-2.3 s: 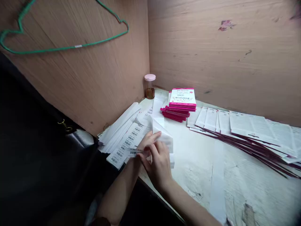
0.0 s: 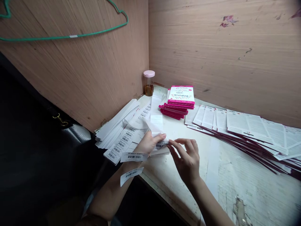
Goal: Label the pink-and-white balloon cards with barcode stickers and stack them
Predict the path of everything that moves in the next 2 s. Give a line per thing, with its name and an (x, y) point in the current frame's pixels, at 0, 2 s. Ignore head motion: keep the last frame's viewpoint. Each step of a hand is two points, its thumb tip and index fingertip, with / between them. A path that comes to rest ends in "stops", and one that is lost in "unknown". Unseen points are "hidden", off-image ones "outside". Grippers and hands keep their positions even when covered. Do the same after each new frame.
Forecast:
left hand: (167, 134)/(166, 132) (162, 130)/(161, 128)

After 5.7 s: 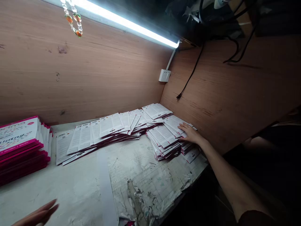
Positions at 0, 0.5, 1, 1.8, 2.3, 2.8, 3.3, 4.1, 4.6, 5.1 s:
stack of pink-and-white balloon cards: (181, 126) (178, 123) (171, 151) (151, 182) (152, 182) (155, 180) (158, 170) (108, 196) (110, 194) (111, 194)
pink-and-white balloon card: hidden hidden hidden hidden hidden hidden (151, 158) (135, 162) stops
white paper band strip: (106, 188) (106, 188) (106, 188) (106, 188) (106, 188) (106, 188) (106, 188) (106, 188) outside (101, 161)
barcode sticker: hidden hidden outside outside outside (109, 224) (123, 209) outside outside outside
right hand: (180, 139)/(178, 128) (182, 130)/(175, 126) (188, 157)/(183, 152) (169, 169)/(163, 170) (172, 161)/(176, 155) (180, 168)/(174, 165) (163, 178)/(166, 170) (122, 178)/(127, 169) (100, 160)/(101, 155) (100, 166)/(98, 152)

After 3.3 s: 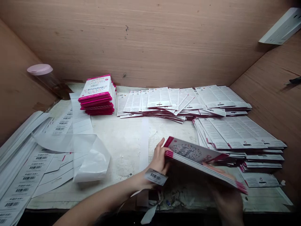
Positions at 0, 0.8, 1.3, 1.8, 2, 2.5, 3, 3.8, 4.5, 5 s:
stack of pink-and-white balloon cards: (203, 169) (146, 157) (147, 157) (149, 157) (146, 160) (149, 156) (145, 156) (151, 156) (145, 158) (146, 156)
pink-and-white balloon card: (195, 151) (178, 145) stops
white paper band strip: (144, 148) (144, 148) (142, 187) (140, 128) (138, 144) (137, 186) (142, 164) (139, 160) (142, 160) (143, 157)
barcode sticker: (156, 177) (120, 169) (123, 169) (123, 171) (123, 171) (123, 169) (123, 169) (123, 175) (145, 157) hidden
left hand: (170, 164)/(171, 153) (137, 175)/(140, 152) (137, 176)/(140, 151) (137, 176)/(140, 151) (137, 175)/(140, 144) (138, 177)/(144, 148) (140, 175)/(146, 149) (141, 158)/(146, 146) (140, 162)/(145, 144) (141, 163)/(144, 141)
right hand: (206, 181)/(213, 175) (158, 150)/(164, 146) (143, 125)/(144, 122) (143, 131)/(144, 119) (146, 147)/(141, 146) (146, 200)/(141, 199) (145, 155)/(146, 158) (130, 176)/(126, 172) (146, 153)/(148, 155) (145, 145)/(153, 134)

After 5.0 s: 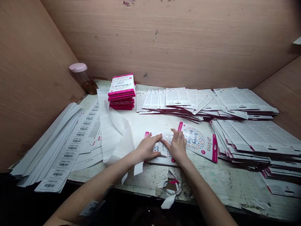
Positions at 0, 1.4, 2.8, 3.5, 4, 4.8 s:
stack of pink-and-white balloon cards: (164, 149) (120, 83) stops
bunch of white paper strips: hidden hidden (46, 145) (103, 157) (147, 165) (149, 163)
left hand: (160, 155)/(163, 135) (114, 94)/(110, 89) (39, 151)/(33, 147) (97, 157)/(104, 156) (147, 148)/(148, 144) (154, 143)/(151, 140)

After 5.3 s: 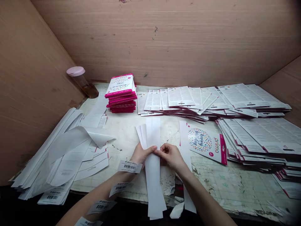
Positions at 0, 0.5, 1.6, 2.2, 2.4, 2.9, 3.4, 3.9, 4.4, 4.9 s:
bunch of white paper strips: (152, 168) (146, 170) (136, 166) (126, 164) (121, 163) (117, 162) (118, 160) (114, 159) (114, 156) (123, 143)
white paper strip: hidden (162, 169) (174, 153) stops
white paper strip: hidden hidden hidden (131, 166) (137, 173) (137, 173) (137, 173) (137, 173) (137, 173) hidden
white paper strip: hidden hidden hidden hidden hidden hidden (123, 157) (139, 157) (141, 172) hidden
left hand: (157, 146)/(152, 140) (150, 144)/(147, 139) (144, 143)/(140, 137) (133, 141)/(129, 135) (128, 140)/(125, 133) (126, 141)/(122, 134) (123, 139)/(121, 133) (119, 136)/(116, 133) (119, 133)/(113, 127) (162, 152)/(163, 142)
right hand: (156, 150)/(163, 153) (159, 146)/(165, 150) (144, 147)/(152, 149) (145, 145)/(148, 145) (142, 143)/(146, 142) (126, 143)/(131, 147) (125, 142)/(129, 145) (139, 140)/(139, 140) (131, 163)/(128, 150) (220, 155)/(230, 156)

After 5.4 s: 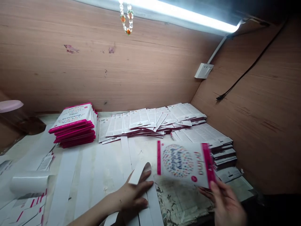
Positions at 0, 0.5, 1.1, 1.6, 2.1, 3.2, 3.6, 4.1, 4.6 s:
pink-and-white balloon card: (184, 163) (132, 162) (127, 162) (159, 190) (158, 162) (147, 171) (145, 173) (149, 171) (144, 172)
small bunch of balloon cards: (139, 118) (139, 118) (155, 105) (159, 180) (159, 155) hidden hidden hidden hidden
white paper strip: (153, 198) (153, 198) (153, 198) (153, 198) (153, 198) (147, 192) (146, 194) (150, 201) (144, 175)
left hand: (147, 205)/(154, 182) (122, 168)/(124, 163) (111, 170)/(117, 161) (139, 179)/(138, 166) (137, 165)/(134, 160) (142, 201)/(143, 164) (144, 200)/(141, 162) (144, 202)/(147, 165) (145, 206)/(149, 167)
right hand: (209, 182)/(211, 181) (157, 148)/(152, 142) (169, 116)/(164, 112) (196, 203)/(178, 172) unknown

